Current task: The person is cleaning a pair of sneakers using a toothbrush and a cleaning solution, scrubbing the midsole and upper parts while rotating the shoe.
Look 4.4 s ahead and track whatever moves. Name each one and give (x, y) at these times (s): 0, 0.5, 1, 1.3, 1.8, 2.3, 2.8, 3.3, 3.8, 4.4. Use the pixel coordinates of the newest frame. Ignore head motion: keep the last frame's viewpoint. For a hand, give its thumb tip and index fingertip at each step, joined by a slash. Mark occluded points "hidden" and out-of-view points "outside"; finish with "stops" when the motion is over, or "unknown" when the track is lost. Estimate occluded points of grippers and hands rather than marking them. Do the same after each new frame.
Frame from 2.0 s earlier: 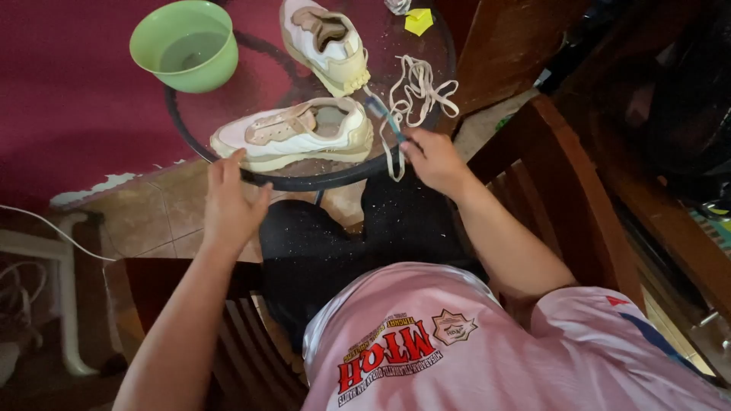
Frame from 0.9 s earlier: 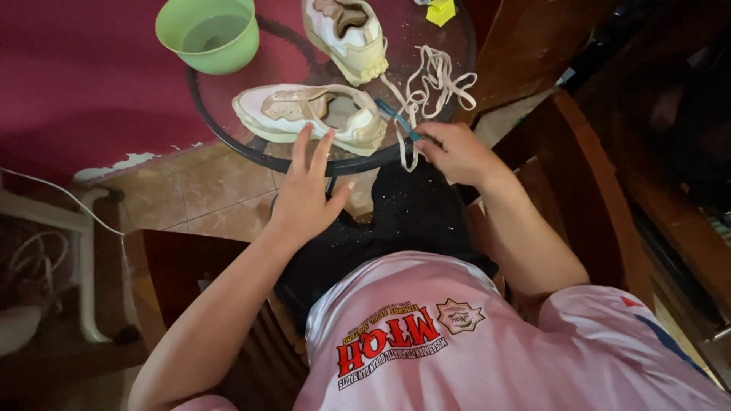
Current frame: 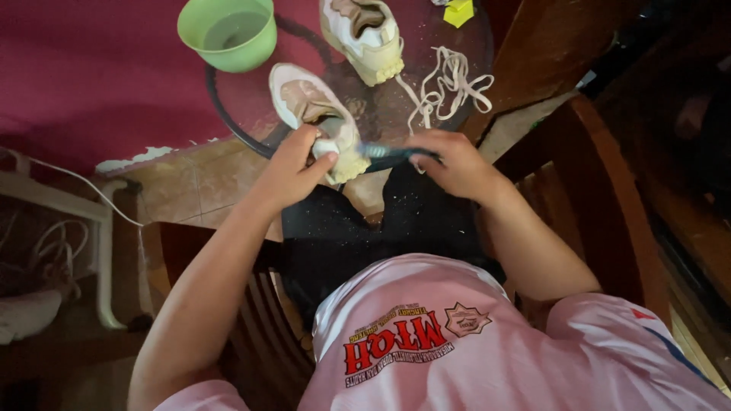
white and beige sneaker: (316, 121) (317, 121) (332, 122) (329, 123) (330, 124) (329, 125) (326, 121) (325, 121) (319, 122) (314, 121)
blue toothbrush: (396, 151) (364, 164) (372, 163) (365, 165) (372, 162) (387, 152) (379, 156) (352, 170) (359, 167) (360, 132)
left hand: (334, 152)/(323, 142) (327, 147)/(318, 158) (326, 155)/(312, 161) (326, 152)/(313, 159) (323, 147)/(314, 160) (317, 148)/(307, 162) (315, 154)/(299, 160) (308, 153)/(297, 160) (299, 157)/(288, 169) (297, 148)/(295, 168)
right hand: (412, 156)/(395, 143) (389, 151)/(383, 151) (391, 155)/(383, 153) (388, 159)/(375, 153) (388, 160)/(379, 152) (417, 153)/(409, 146) (403, 159)/(393, 151) (374, 168)/(361, 162) (383, 161)/(368, 155) (387, 128)/(380, 123)

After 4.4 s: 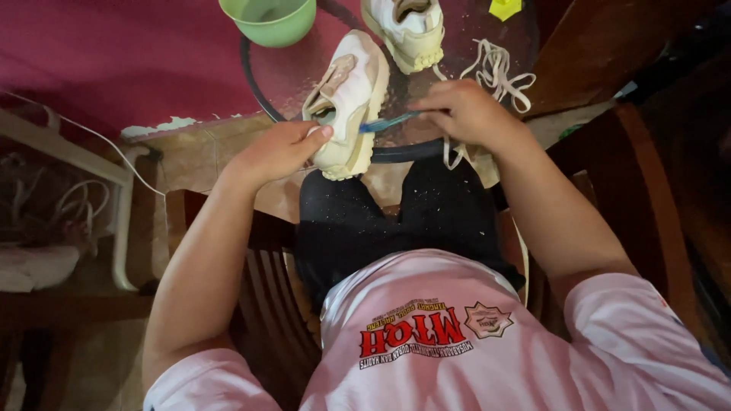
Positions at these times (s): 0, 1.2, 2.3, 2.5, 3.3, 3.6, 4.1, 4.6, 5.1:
blue toothbrush: (393, 120) (375, 154) (365, 150) (397, 146) (385, 116) (377, 139) (391, 115) (376, 127) (397, 113)
left hand: (330, 129)/(324, 150) (323, 125)/(328, 133) (325, 126)/(329, 133) (320, 126)/(326, 131) (331, 135)/(322, 148) (328, 133)/(321, 142) (330, 146)/(324, 150) (327, 141)/(320, 150) (328, 140)/(321, 152)
right hand: (421, 119)/(414, 112) (403, 170)/(393, 156) (393, 157)/(378, 145) (419, 158)/(409, 149) (410, 130)/(402, 120) (408, 137)/(400, 132) (416, 129)/(405, 120) (399, 143)/(389, 131) (422, 130)/(413, 119)

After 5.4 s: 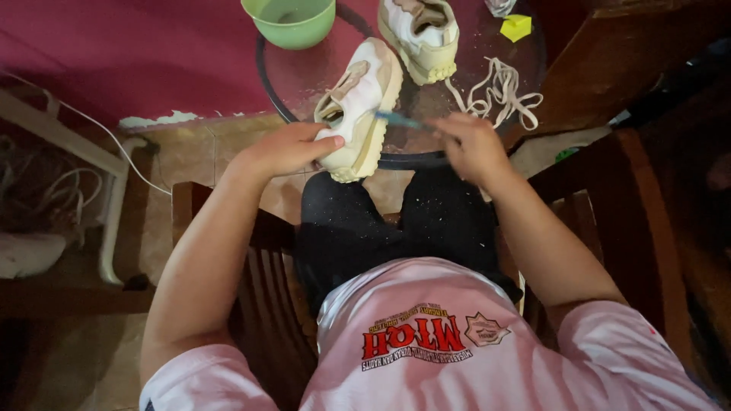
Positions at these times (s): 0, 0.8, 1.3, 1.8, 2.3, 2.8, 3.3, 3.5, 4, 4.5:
blue toothbrush: (407, 121) (394, 142) (384, 159) (395, 162) (410, 131) (393, 138) (384, 155) (441, 90) (435, 77) (438, 80)
left hand: (344, 137)/(335, 146) (341, 136)/(333, 143) (355, 132)/(328, 155) (352, 130)/(321, 148) (361, 136)/(318, 110) (355, 134)/(329, 93) (347, 139)/(327, 93) (345, 141)/(327, 94) (340, 138)/(328, 93) (330, 148)/(323, 101)
right hand: (440, 135)/(430, 132) (429, 148)/(417, 146) (406, 163)/(395, 154) (420, 164)/(410, 161) (441, 144)/(431, 134) (426, 140)/(413, 136) (419, 156)/(404, 150) (467, 114)/(454, 103) (457, 98)/(450, 84) (460, 97)/(452, 86)

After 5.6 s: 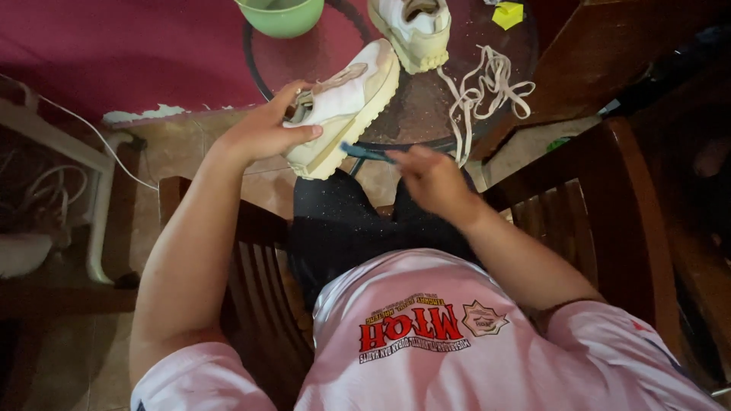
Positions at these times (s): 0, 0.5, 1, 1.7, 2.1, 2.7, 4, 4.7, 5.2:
blue toothbrush: (373, 155) (339, 179) (357, 162) (419, 75) (417, 86) (359, 159) (440, 87) (379, 151) (348, 167)
left hand: (324, 137)/(312, 89) (325, 137)/(315, 88) (320, 136)/(312, 89) (318, 130)/(313, 93) (325, 134)/(318, 88) (329, 139)/(324, 89) (322, 139)/(317, 88) (315, 110)/(320, 88) (318, 111)/(319, 90)
right hand: (401, 172)/(391, 163) (375, 182)/(363, 177) (393, 173)/(378, 165) (452, 94)/(429, 76) (438, 112)/(433, 116) (392, 166)/(382, 167) (460, 107)/(453, 98) (407, 161)/(396, 154) (384, 177)/(365, 163)

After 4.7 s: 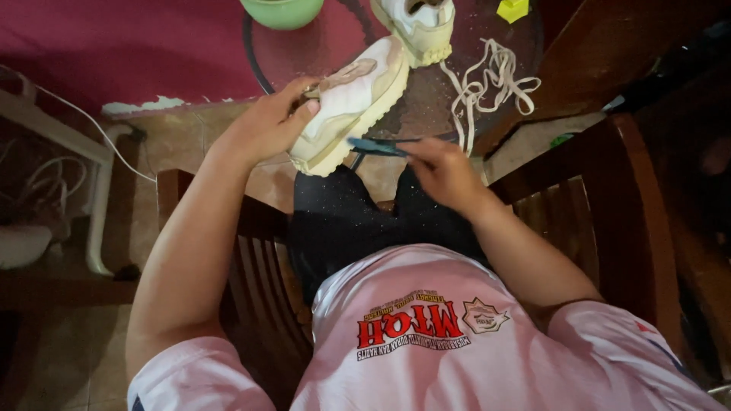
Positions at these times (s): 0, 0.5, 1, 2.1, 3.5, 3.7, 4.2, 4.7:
blue toothbrush: (380, 147) (349, 163) (356, 155) (398, 133) (417, 118) (366, 165) (350, 175) (365, 166)
left hand: (315, 105)/(322, 82) (319, 106)/(320, 85) (320, 112)/(323, 88) (323, 110)/(323, 84) (328, 117)/(326, 90) (322, 108)/(327, 89) (345, 128)/(333, 94) (353, 125)/(335, 97)
right hand: (409, 158)/(397, 150) (385, 173)/(367, 159) (384, 173)/(374, 161) (416, 156)/(410, 143) (435, 140)/(433, 129) (400, 178)/(390, 169) (389, 181)/(376, 177) (396, 170)/(382, 162)

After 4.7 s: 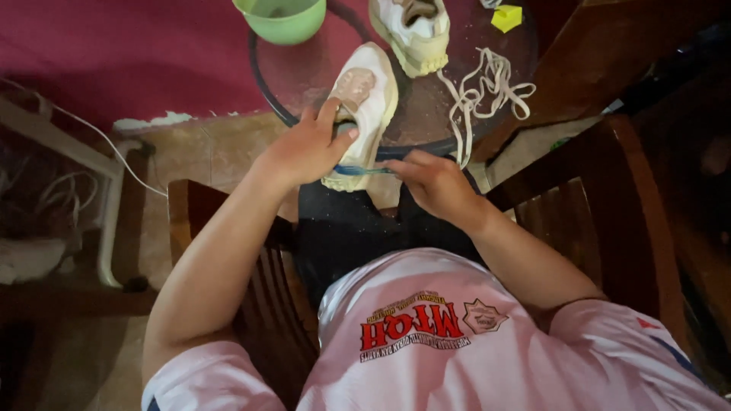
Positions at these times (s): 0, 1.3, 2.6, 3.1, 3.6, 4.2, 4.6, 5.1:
white and beige sneaker: (359, 115) (358, 115) (353, 116) (348, 117) (351, 122) (352, 124) (349, 126) (346, 123)
blue toothbrush: (368, 170) (389, 164) (401, 138) (424, 119) (411, 128) (415, 123) (410, 141) (469, 108)
left hand: (355, 131)/(337, 105) (343, 125)/(332, 101) (340, 150)/(329, 99) (321, 146)/(323, 96) (327, 146)/(325, 97) (328, 142)/(327, 94) (324, 147)/(330, 90) (319, 145)/(320, 96)
right hand: (398, 174)/(384, 166) (412, 177)/(402, 168) (420, 151)/(413, 143) (445, 137)/(438, 126) (437, 139)/(427, 126) (443, 136)/(434, 126) (439, 150)/(426, 141) (481, 122)/(472, 112)

